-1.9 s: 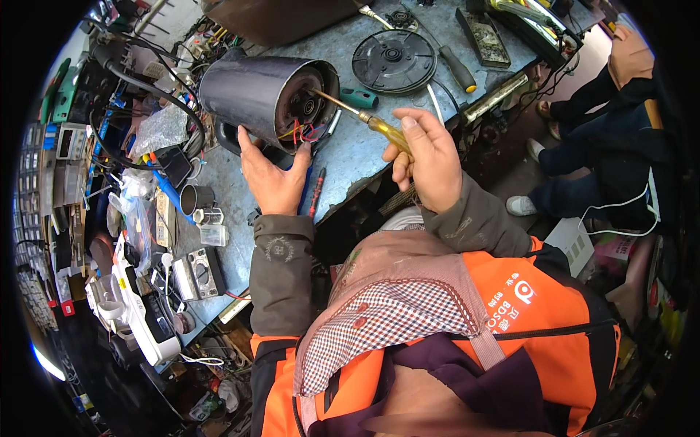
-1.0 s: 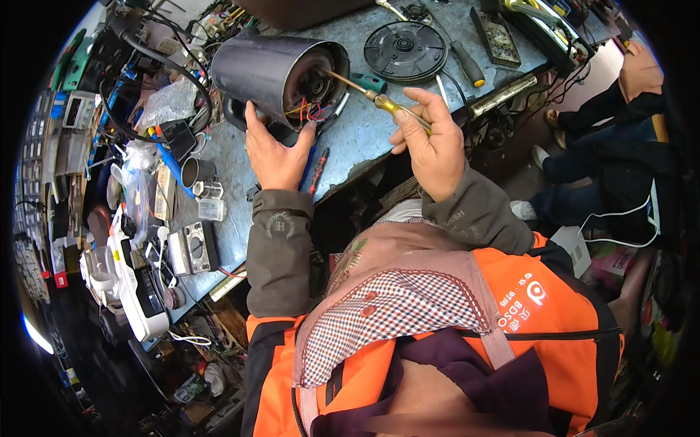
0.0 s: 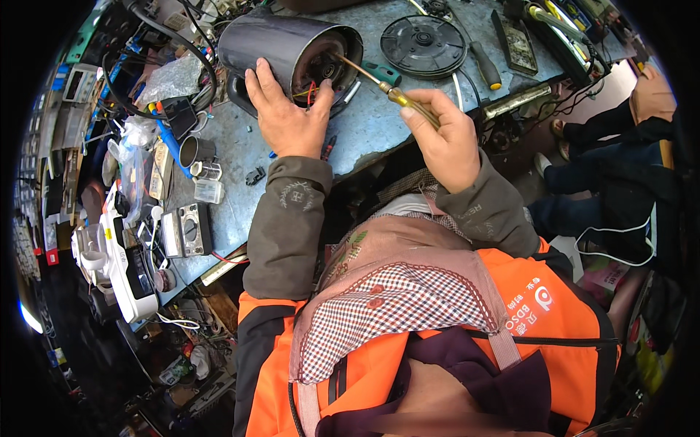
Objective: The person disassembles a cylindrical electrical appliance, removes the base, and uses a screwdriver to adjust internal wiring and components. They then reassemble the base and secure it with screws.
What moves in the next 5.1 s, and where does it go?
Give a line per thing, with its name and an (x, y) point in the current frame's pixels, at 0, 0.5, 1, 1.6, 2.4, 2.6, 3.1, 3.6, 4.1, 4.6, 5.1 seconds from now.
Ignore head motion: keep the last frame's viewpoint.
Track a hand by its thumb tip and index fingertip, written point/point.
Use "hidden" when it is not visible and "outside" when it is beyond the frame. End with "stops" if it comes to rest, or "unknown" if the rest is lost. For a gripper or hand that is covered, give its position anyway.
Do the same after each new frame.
screwdriver with translucent yellow handle: (392, 92) (391, 91) (424, 127) (431, 143) (440, 148) (445, 151) (433, 153) (440, 155) (441, 156) (411, 181) (407, 186)
left hand: (328, 84)/(260, 59) (326, 83)/(259, 60) (289, 109)/(237, 94) (354, 112)/(352, 109) (228, 145)/(226, 142) (237, 142)/(232, 141) (353, 117)/(351, 110) (346, 97)/(343, 99) (344, 91)/(343, 92) (334, 146)/(342, 147) (325, 164)/(332, 167)
right hand: (413, 100)/(407, 89) (404, 94)/(394, 106) (425, 152)/(422, 147) (424, 173)/(425, 164) (431, 179)/(432, 167) (435, 178)/(437, 168) (424, 182)/(428, 173) (431, 183)/(434, 173) (432, 180)/(435, 171) (416, 200)/(409, 181) (414, 202)/(406, 184)

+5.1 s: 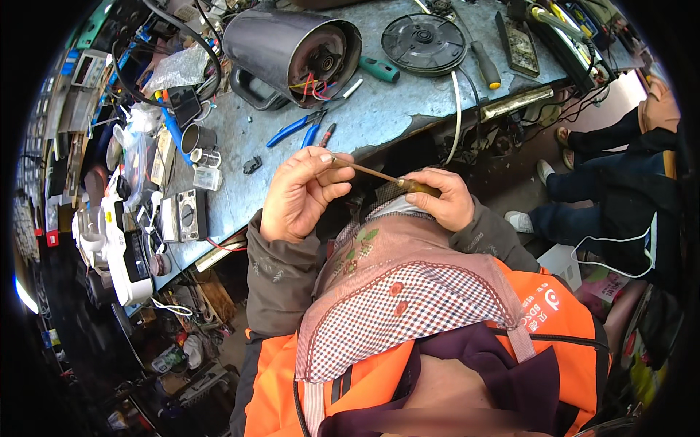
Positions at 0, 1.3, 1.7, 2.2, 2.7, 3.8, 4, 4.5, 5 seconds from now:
screwdriver with translucent yellow handle: (402, 182) (406, 172) (405, 173) (409, 167) (405, 168) (392, 113) (385, 103) (380, 101) (375, 100)
left hand: (319, 155)/(326, 158) (317, 163)/(320, 160) (318, 161)/(325, 159) (329, 155)/(333, 152) (322, 156)/(328, 156) (287, 103)/(252, 90) (314, 103)/(260, 80) stops
right hand: (409, 198)/(402, 180) (418, 178)/(411, 157) (415, 181)/(409, 157) (418, 173)/(415, 153) (413, 177)/(407, 155) (416, 135)/(410, 118) (409, 124)/(404, 107) unknown

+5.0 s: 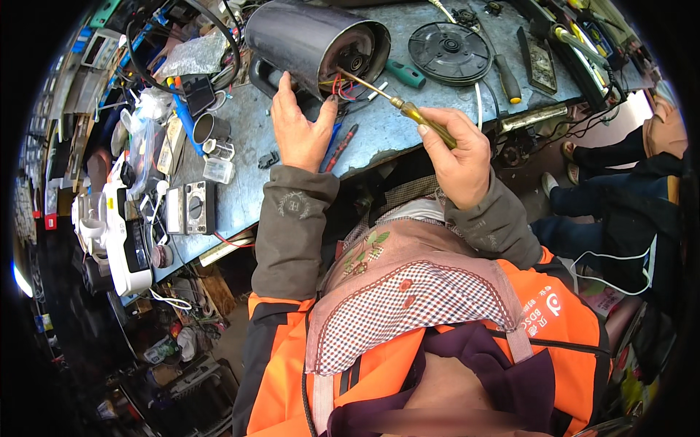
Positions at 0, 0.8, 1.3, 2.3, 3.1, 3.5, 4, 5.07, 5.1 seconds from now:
left hand: (331, 102)/(285, 75) (339, 102)/(287, 72) (359, 88)/(277, 63) unknown
right hand: (424, 129)/(421, 109) (443, 113)/(442, 95) (424, 133)/(435, 100) (435, 114)/(434, 95) (439, 121)/(432, 101) (427, 126)/(432, 100) (422, 122)/(413, 113) (429, 128)/(427, 109) (426, 133)/(432, 107)

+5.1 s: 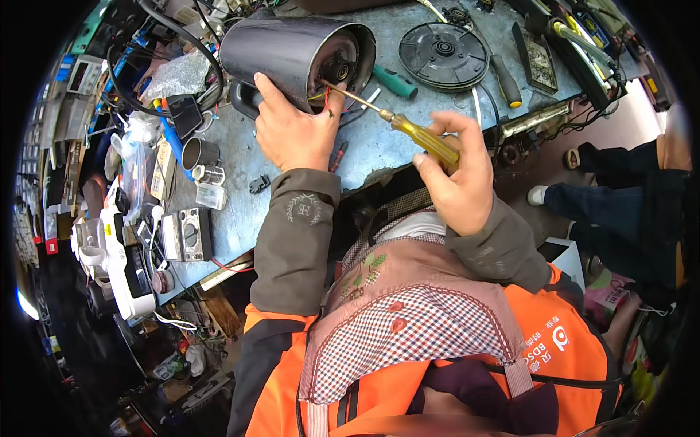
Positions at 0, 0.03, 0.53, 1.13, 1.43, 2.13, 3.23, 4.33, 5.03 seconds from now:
dark grey electric kettle: (296, 63) (296, 64) (300, 60) (308, 63) (304, 66) (341, 80) (285, 67) (311, 55) (305, 61)
screwdriver with translucent yellow handle: (392, 118) (389, 119) (392, 118) (440, 69) (413, 70) (423, 62) (418, 64) (396, 75) (397, 75)
left hand: (341, 91)/(254, 77) (341, 91)/(254, 77) (340, 92)/(253, 80) (254, 107)/(227, 112) (254, 100)/(239, 111) (218, 62)/(184, 51) (194, 90)/(175, 90) (239, 82)/(252, 81) (315, 106)/(313, 106)
right hand: (425, 143)/(422, 122) (422, 150)/(427, 122) (429, 131)/(410, 132) (408, 77)/(406, 84) (386, 79)/(391, 89) (398, 74)/(395, 76) (392, 70)/(391, 71) (375, 89)/(371, 81) (376, 87)/(371, 83)

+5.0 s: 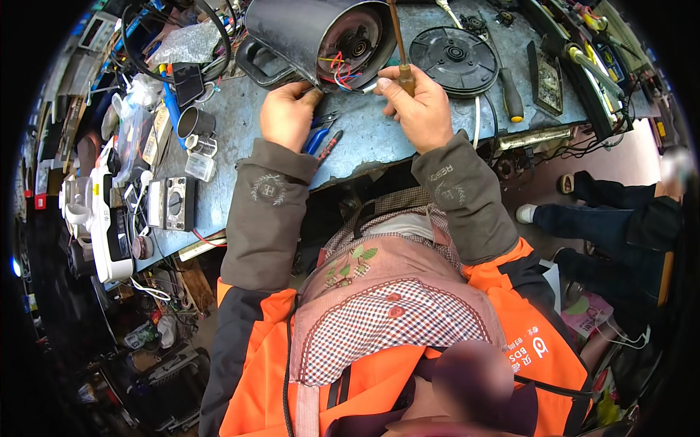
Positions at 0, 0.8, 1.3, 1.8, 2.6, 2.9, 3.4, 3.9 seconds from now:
screwdriver with translucent yellow handle: (405, 71) (401, 72) (357, 175) (354, 193) (361, 197) (398, 171) (434, 140) (408, 119)
left hand: (318, 90)/(316, 89) (302, 106)/(298, 101) (236, 150)/(243, 146) (250, 164)/(261, 155) (266, 188)/(273, 178) (287, 145)/(261, 110) (310, 85)/(253, 46) (278, 86)/(242, 50)
right hand: (381, 79)/(378, 75) (377, 83)/(379, 84) (368, 196)/(362, 173) (369, 212)/(362, 189) (374, 212)/(366, 191) (409, 196)/(404, 169) (460, 168)/(467, 154) (437, 147)/(440, 132)

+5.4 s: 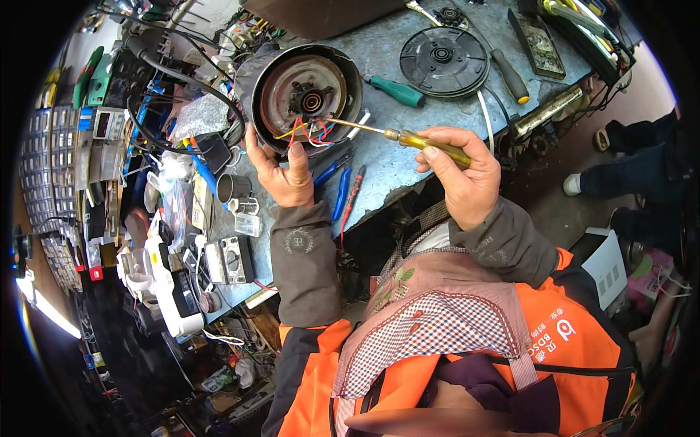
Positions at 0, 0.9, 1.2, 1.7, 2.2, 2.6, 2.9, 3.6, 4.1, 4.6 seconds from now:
dark grey electric kettle: (300, 94) (301, 94) (303, 96) (316, 103) stops
screwdriver with translucent yellow handle: (395, 135) (403, 136) (424, 145) (454, 152) (451, 158) (450, 159) (448, 159) (439, 157) (436, 155) hidden
left hand: (298, 142)/(247, 123) (301, 141)/(250, 123) (306, 142)/(252, 124) (335, 151)/(276, 126) (328, 157)/(313, 149) (328, 149)/(325, 139) (330, 151)/(326, 145) (327, 148)/(322, 141) stops
right hand: (429, 151)/(426, 134) (437, 148)/(433, 135) (460, 155)/(454, 143) (491, 162)/(485, 151) (486, 168)/(479, 156) (485, 166)/(479, 158) (483, 166)/(477, 157) (472, 166)/(466, 156) (466, 165)/(461, 153) unknown

